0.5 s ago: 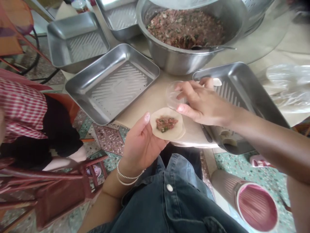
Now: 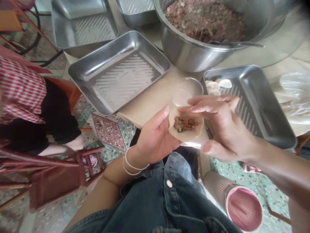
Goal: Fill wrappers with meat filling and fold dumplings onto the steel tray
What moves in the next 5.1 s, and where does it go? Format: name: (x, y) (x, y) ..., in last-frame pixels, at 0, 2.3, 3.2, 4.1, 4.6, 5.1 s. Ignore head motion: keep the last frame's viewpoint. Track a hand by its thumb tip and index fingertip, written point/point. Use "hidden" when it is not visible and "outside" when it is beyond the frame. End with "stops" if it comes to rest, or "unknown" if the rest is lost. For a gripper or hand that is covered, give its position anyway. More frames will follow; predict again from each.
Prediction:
dumpling wrapper with meat filling: (186, 124) (191, 129) (191, 118) (191, 123) (190, 132) (196, 123)
left hand: (168, 106)/(196, 102) (181, 110)/(210, 107) (183, 119)/(189, 99) (203, 139)/(202, 104) (204, 141)/(211, 118) (190, 121)/(196, 118)
right hand: (202, 155)/(191, 114) (194, 134)/(192, 127) (201, 120)/(203, 113) (196, 121)/(191, 115) (191, 134)/(185, 130) (190, 167)/(201, 114)

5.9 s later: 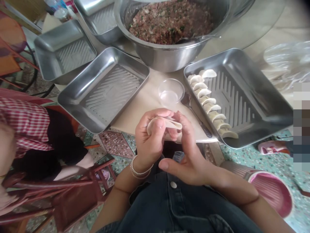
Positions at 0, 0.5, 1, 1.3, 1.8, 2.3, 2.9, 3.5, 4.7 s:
dumpling wrapper with meat filling: (165, 125) (172, 127) (179, 137) (179, 136) (192, 148) (213, 80) (207, 78) (212, 80) (212, 80)
round dumpling wrapper: hidden hidden hidden hidden (177, 127) (177, 127) (177, 127) (170, 126) (166, 138)
left hand: (160, 121)/(169, 113) (172, 126)/(175, 118) (169, 119)/(190, 116) (172, 120)/(193, 117) (184, 126)/(214, 129) (149, 114)/(170, 105) (155, 121)/(156, 112) (164, 123)/(166, 117) (156, 126)/(173, 124)
right hand: (159, 168)/(177, 115) (175, 147)/(181, 117) unknown

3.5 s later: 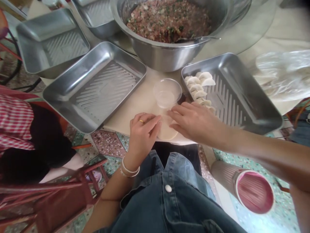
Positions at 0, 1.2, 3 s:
round dumpling wrapper: (166, 127) (162, 140) (159, 125)
left hand: (160, 124)/(162, 118) (152, 127)/(169, 125) (150, 118)/(167, 113)
right hand: (172, 123)/(171, 116) (179, 159)/(174, 159) unknown

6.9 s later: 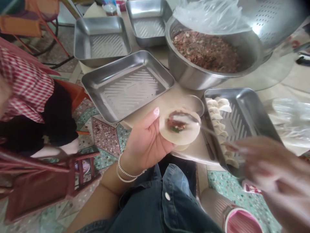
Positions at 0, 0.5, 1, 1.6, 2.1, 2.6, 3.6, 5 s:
round dumpling wrapper: (179, 126) (178, 128) (173, 133) (171, 124) (184, 133) (177, 131) (178, 131) (195, 145)
left hand: (161, 109)/(190, 110) (166, 115)/(188, 115) (162, 118)/(177, 112) (159, 113)/(174, 107) (172, 120)/(193, 119) (163, 117)/(187, 117) (159, 116)/(193, 114) (179, 129)/(207, 127)

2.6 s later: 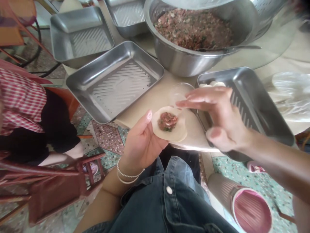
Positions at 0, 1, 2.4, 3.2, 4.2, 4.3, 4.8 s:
round dumpling wrapper: (169, 123) (169, 123) (186, 136) (189, 127) (180, 122) (180, 123) (184, 130)
left hand: (153, 110)/(177, 107) (148, 110)/(182, 103) (168, 120)/(198, 115) (172, 120)/(197, 106) (179, 136)/(175, 107) (179, 138)/(175, 108) (183, 144)/(181, 116)
right hand: (204, 136)/(184, 102) (181, 194)/(163, 138) (197, 148)/(194, 148) unknown

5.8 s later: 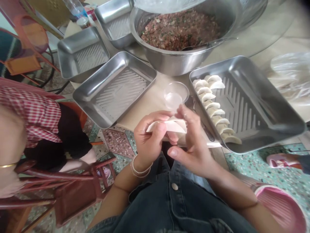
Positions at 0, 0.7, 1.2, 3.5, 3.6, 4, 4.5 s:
round dumpling wrapper: (167, 127) (168, 131) (164, 126) (182, 152) (187, 151) (189, 147) (216, 91)
left hand: (161, 125)/(169, 121) (168, 127)/(166, 116) (158, 122)/(168, 123) (181, 131)/(208, 133) (186, 133)/(214, 136) (184, 124)/(212, 127) (164, 127)/(164, 115)
right hand: (167, 155)/(185, 105) (160, 153)/(167, 120) (163, 161)/(175, 118) unknown

